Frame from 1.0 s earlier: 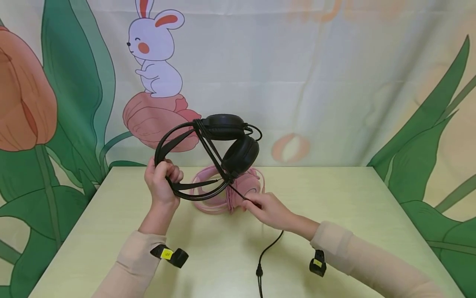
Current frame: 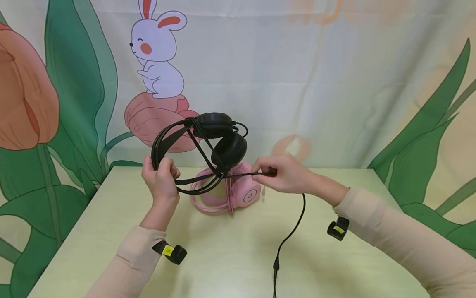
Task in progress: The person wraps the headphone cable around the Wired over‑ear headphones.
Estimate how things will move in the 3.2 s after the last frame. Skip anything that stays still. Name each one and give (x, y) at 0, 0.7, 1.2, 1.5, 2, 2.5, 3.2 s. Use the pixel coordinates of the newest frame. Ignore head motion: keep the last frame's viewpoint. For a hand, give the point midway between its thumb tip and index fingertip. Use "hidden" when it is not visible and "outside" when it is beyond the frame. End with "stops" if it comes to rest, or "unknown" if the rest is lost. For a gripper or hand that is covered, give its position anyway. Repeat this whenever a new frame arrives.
black wired over-ear headphones: (202, 152) (204, 163) (210, 172) (217, 176) (229, 187) (239, 196) (245, 204)
left hand: (170, 159) (172, 166) (179, 169) (185, 170) (196, 174) (204, 181) (205, 187)
right hand: (247, 176) (255, 156) (258, 154) (256, 152) (258, 140) (267, 139) (262, 138)

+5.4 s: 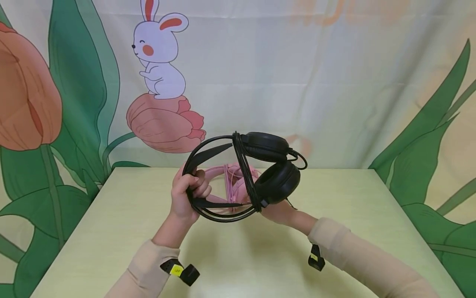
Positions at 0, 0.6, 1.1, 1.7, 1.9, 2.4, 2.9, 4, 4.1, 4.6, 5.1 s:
black wired over-ear headphones: (245, 175) (236, 172) (223, 168) (218, 173) (216, 171) (215, 172) (223, 182) (246, 203) (249, 204) (253, 208) (253, 206)
left hand: (194, 176) (192, 173) (184, 173) (180, 177) (178, 176) (179, 175) (188, 179) (204, 193) (205, 194) (208, 196) (207, 198)

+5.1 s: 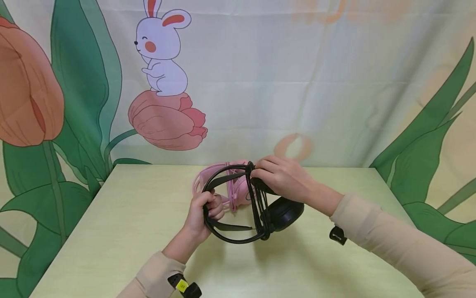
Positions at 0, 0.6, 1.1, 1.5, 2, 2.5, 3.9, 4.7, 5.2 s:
black wired over-ear headphones: (255, 204) (256, 203) (250, 199) (248, 196) (251, 196) (252, 201) (263, 198) (288, 173) (307, 165)
left hand: (209, 195) (210, 196) (208, 195) (204, 193) (207, 191) (215, 193) (224, 192) (215, 194) (212, 197)
right hand: (248, 172) (251, 168) (253, 174) (254, 191) (257, 199) (259, 204) (268, 201) (287, 179) (299, 170)

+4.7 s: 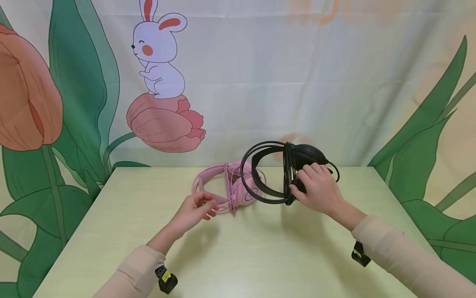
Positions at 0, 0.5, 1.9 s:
black wired over-ear headphones: (286, 173) (305, 165) (306, 181)
right hand: (285, 179) (297, 170) (295, 180)

